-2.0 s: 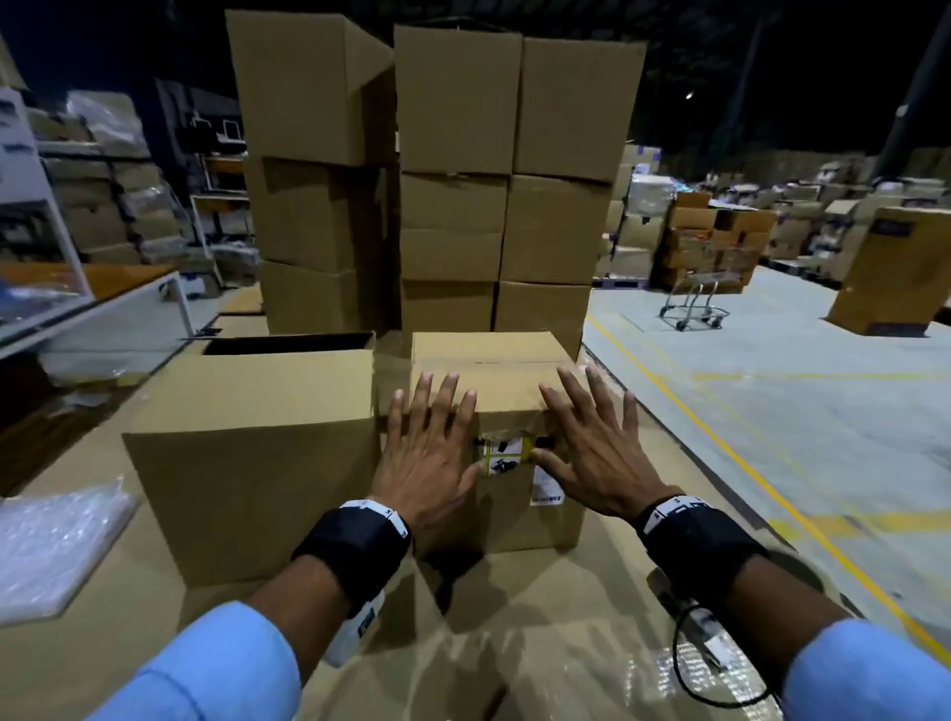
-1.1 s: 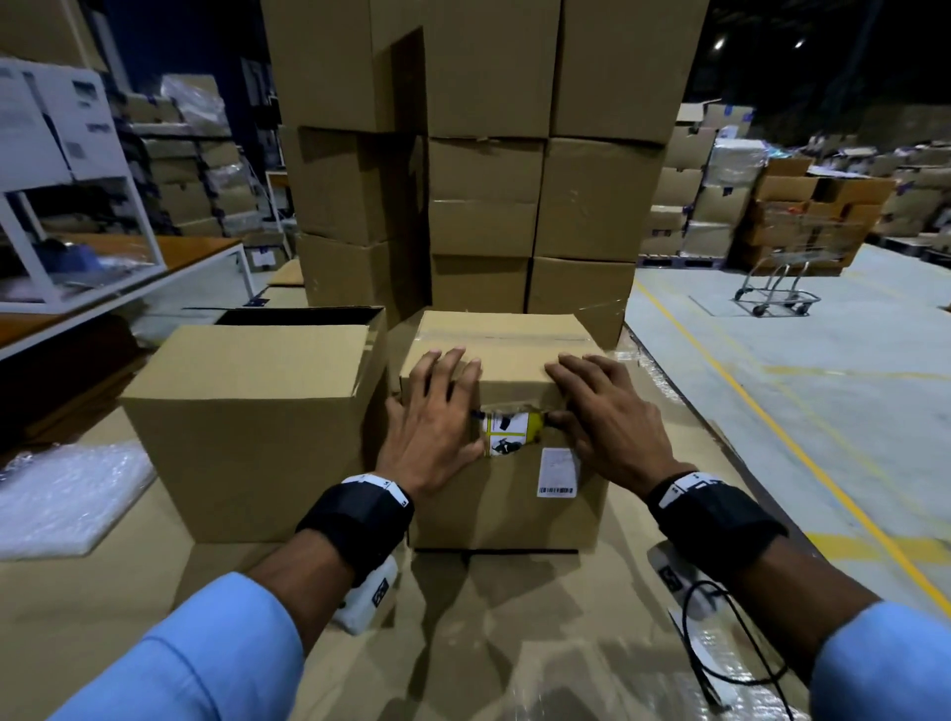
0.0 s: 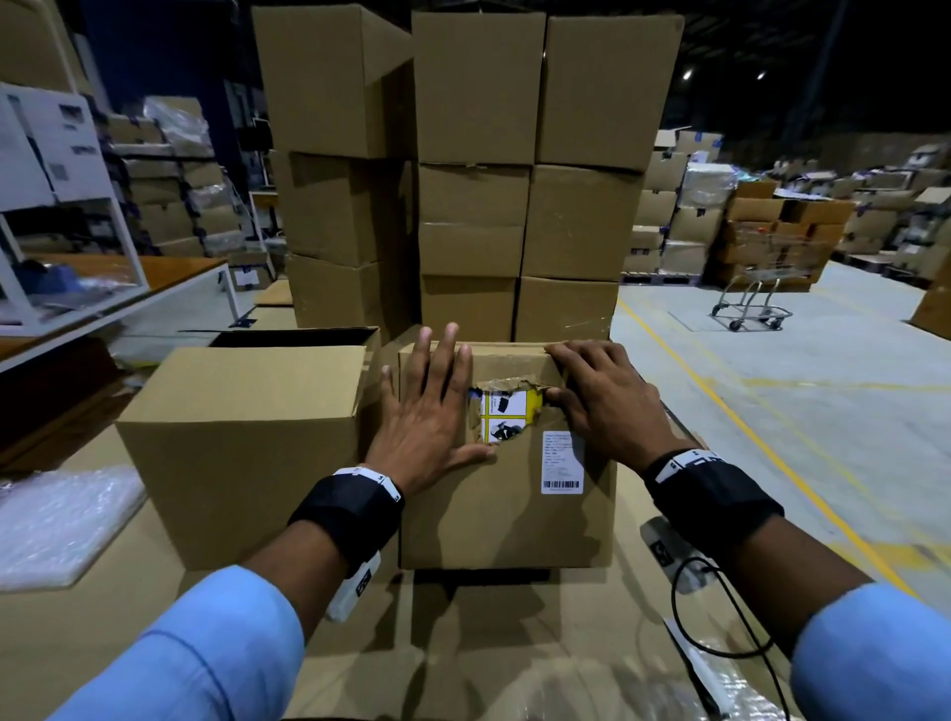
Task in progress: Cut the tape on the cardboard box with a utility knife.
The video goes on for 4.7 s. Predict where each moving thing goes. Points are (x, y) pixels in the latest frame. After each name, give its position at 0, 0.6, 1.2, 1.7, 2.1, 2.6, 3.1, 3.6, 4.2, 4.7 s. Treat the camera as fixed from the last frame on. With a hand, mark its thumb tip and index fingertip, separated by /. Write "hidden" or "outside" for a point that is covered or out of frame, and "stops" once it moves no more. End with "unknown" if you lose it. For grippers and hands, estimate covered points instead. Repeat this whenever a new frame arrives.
taped cardboard box with torn holes: (508, 453) (499, 452) (485, 443) (485, 433) (484, 437) (476, 434) (479, 430) (483, 430) (484, 440) (471, 432)
left hand: (498, 460)/(460, 345) (461, 486)/(442, 376) (439, 489)/(432, 377) (459, 438)/(439, 358) (488, 445)/(462, 354) (479, 465)/(452, 380) (509, 471)/(495, 385) (476, 467)/(460, 379) (594, 441)/(528, 340) (527, 411)/(490, 313)
right hand: (550, 390)/(553, 349) (543, 389)/(548, 348) (529, 388)/(533, 348) (529, 370)/(531, 333) (526, 394)/(530, 354) (524, 422)/(519, 393) (524, 433)/(527, 394) (513, 447)/(532, 400) (536, 355)/(549, 332) (534, 376)/(534, 313)

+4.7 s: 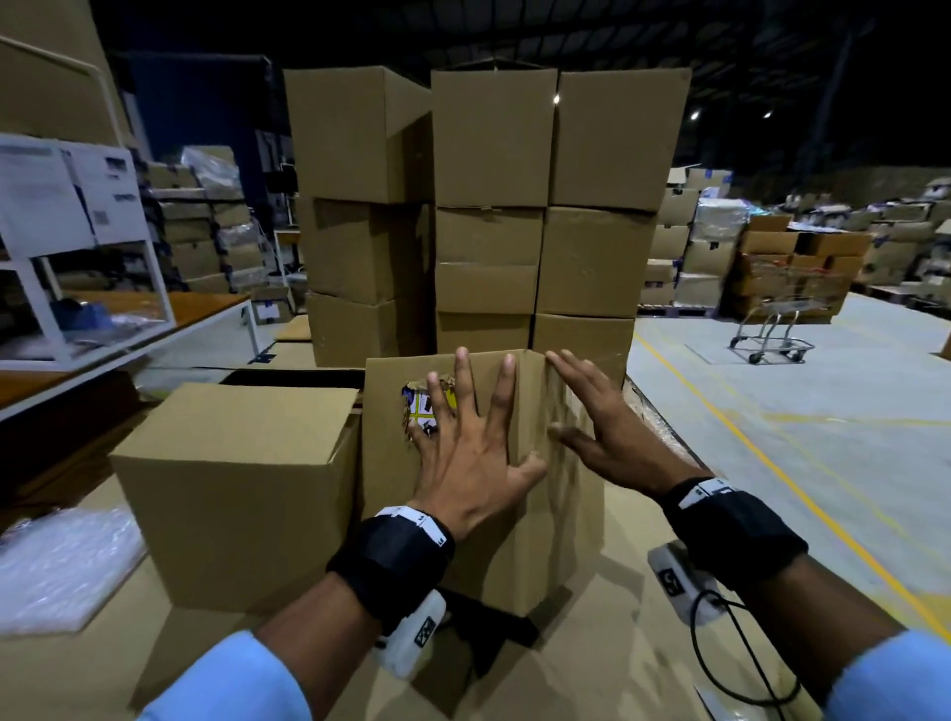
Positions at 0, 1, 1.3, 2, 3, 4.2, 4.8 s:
taped cardboard box with torn holes: (487, 479) (494, 480) (518, 480) (547, 506) (534, 489) (476, 492) (473, 491)
left hand: (545, 458)/(507, 358) (519, 432)/(527, 362) (516, 444)/(504, 363) (516, 454)/(477, 376) (549, 479)/(524, 381) (560, 442)/(544, 366) (530, 437)/(523, 353)
right hand: (551, 420)/(551, 357) (553, 442)/(567, 357) (558, 441)/(573, 358) (552, 455)/(593, 371) (554, 426)/(588, 364) (565, 443)/(582, 380) (559, 446)/(579, 383)

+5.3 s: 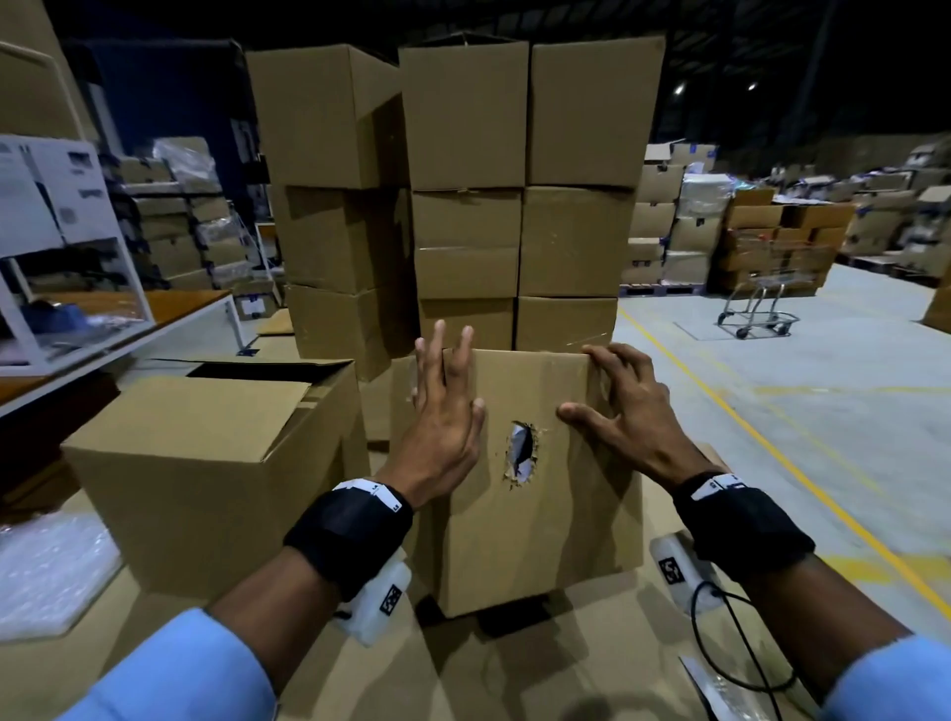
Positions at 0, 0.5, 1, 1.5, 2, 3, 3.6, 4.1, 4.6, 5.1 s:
taped cardboard box with torn holes: (520, 476) (524, 473) (498, 458) (496, 462) (489, 468) (446, 473) (453, 473) (517, 474) (533, 475) (505, 468)
left hand: (481, 401)/(463, 326) (455, 388)/(445, 331) (473, 442)/(430, 358) (460, 448)/(427, 363) (468, 437)/(434, 361) (535, 418)/(512, 354) (527, 412)/(507, 349) (501, 387)/(488, 314) (462, 388)/(463, 337) (435, 402)/(429, 342)
right hand: (564, 407)/(587, 350) (552, 396)/(581, 343) (520, 383)/(547, 337) (523, 394)/(550, 340) (524, 406)/(564, 344) (554, 423)/(560, 378) (557, 421)/(567, 384) (583, 388)/(592, 358) (587, 387)/(588, 347) (550, 381)/(564, 345)

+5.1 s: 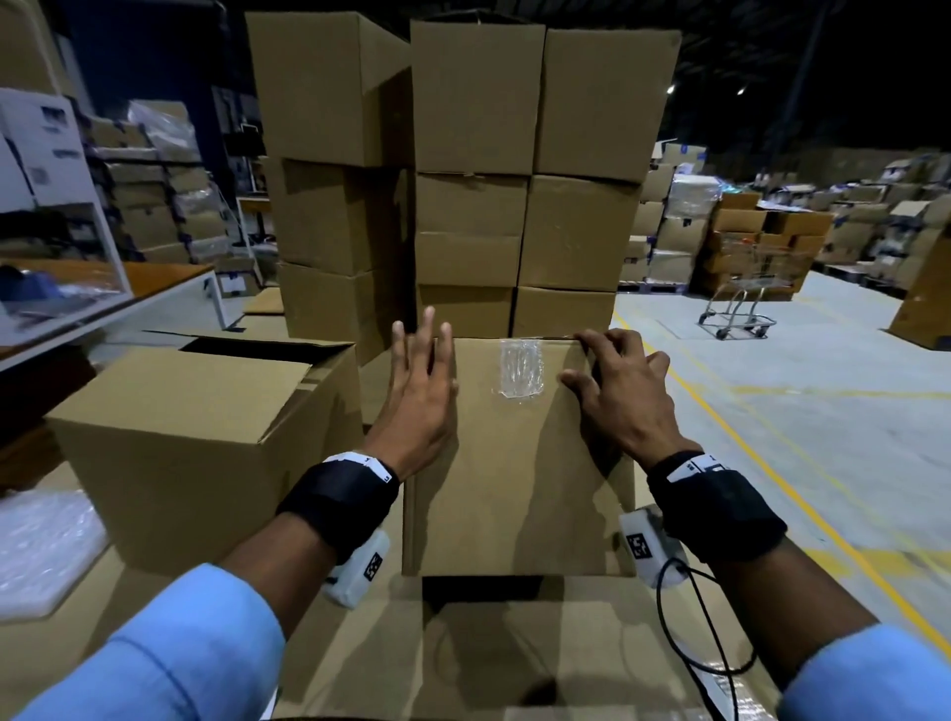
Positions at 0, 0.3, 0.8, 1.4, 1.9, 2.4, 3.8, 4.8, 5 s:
taped cardboard box with torn holes: (517, 456) (511, 447) (482, 453) (462, 458) (468, 448) (536, 452) (518, 471) (505, 468) (505, 470)
left hand: (449, 388)/(445, 327) (529, 416)/(500, 340) (612, 437)/(564, 341) (549, 424)/(521, 349) (528, 394)/(516, 326) (491, 358)/(464, 305) (486, 404)/(443, 338) (479, 470)/(448, 428) (473, 435)/(443, 423)
right hand: (566, 371)/(579, 336) (560, 370)/(579, 338) (603, 366)/(580, 348) (561, 423)/(571, 363) (556, 413)/(566, 362) (614, 379)/(606, 344) (576, 440)/(583, 344) (572, 513)/(579, 439) (555, 502)/(578, 440)

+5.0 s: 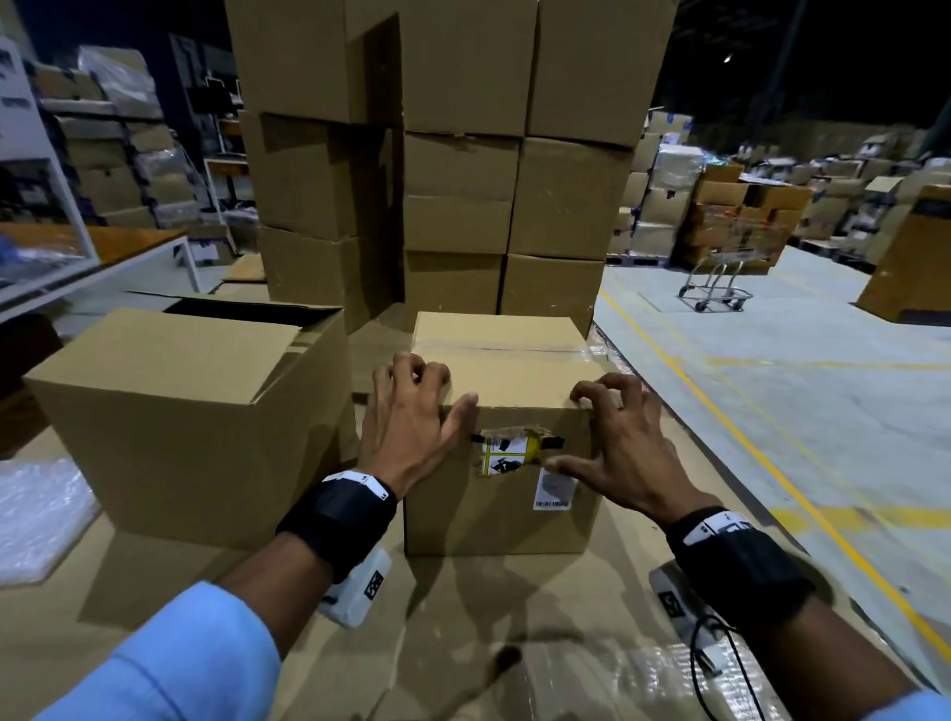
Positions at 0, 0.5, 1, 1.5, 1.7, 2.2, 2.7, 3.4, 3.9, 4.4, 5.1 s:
taped cardboard box with torn holes: (502, 431) (501, 431) (503, 429) (501, 438) (494, 440) (478, 443) stops
utility knife blade: (707, 648) (707, 648) (707, 648) (707, 648) (707, 648) (707, 648) (707, 648) (707, 648) (700, 634) (684, 615) (674, 624)
left hand: (473, 396)/(441, 385) (467, 375)/(452, 359) (463, 390)/(448, 358) (451, 387)/(437, 362) (467, 389)/(446, 364) (476, 395)/(467, 372) (510, 449)/(492, 397) (577, 565)/(595, 497) (631, 660)/(630, 590) (608, 655)/(606, 591) (597, 644)/(596, 587)
right hand: (552, 460)/(574, 400) (544, 421)/(564, 389) (548, 444)/(568, 394) (542, 444)/(560, 398) (534, 442)/(553, 398) (534, 448)/(541, 407) (547, 449)/(547, 405) (650, 518)/(644, 480) (709, 656)/(704, 635) (702, 674)/(695, 664) (710, 653)/(692, 668)

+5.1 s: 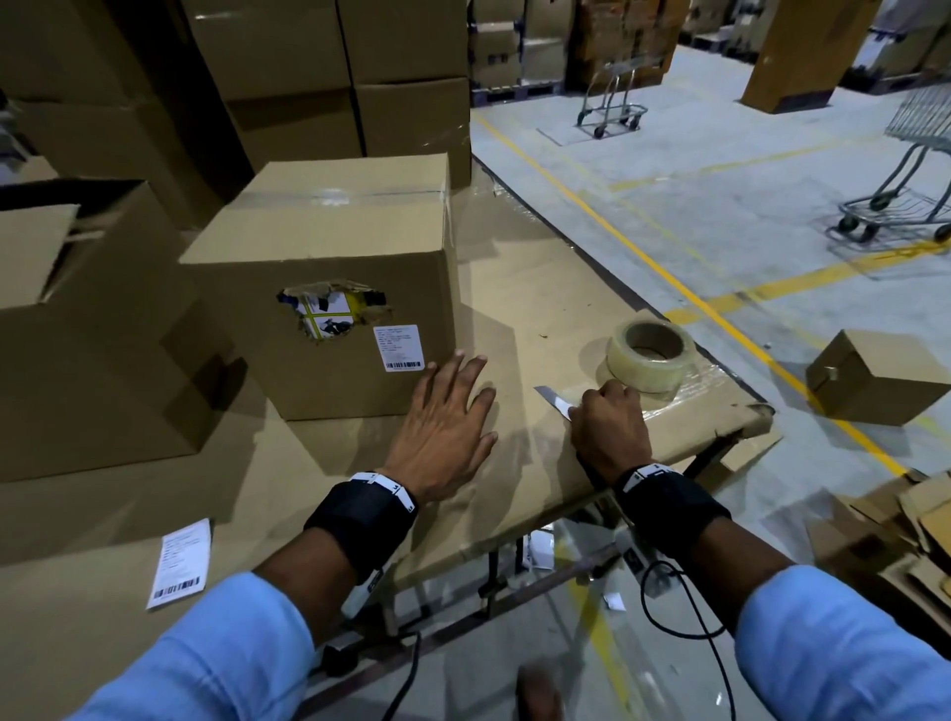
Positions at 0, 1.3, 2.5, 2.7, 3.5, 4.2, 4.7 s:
utility knife blade: (557, 403) (397, 156) (200, 147) (179, 156) (137, 178) (153, 178) (173, 178)
left hand: (490, 434)/(485, 391) (375, 269)/(349, 227) (237, 261)/(244, 236) (227, 280)/(234, 249) (221, 308)/(221, 267) stops
right hand: (586, 415)/(579, 432) (458, 182)/(462, 194) (263, 155)/(281, 163) (247, 159)/(260, 166) (218, 169)/(240, 179) (228, 173)/(253, 180) (240, 168)/(259, 179)

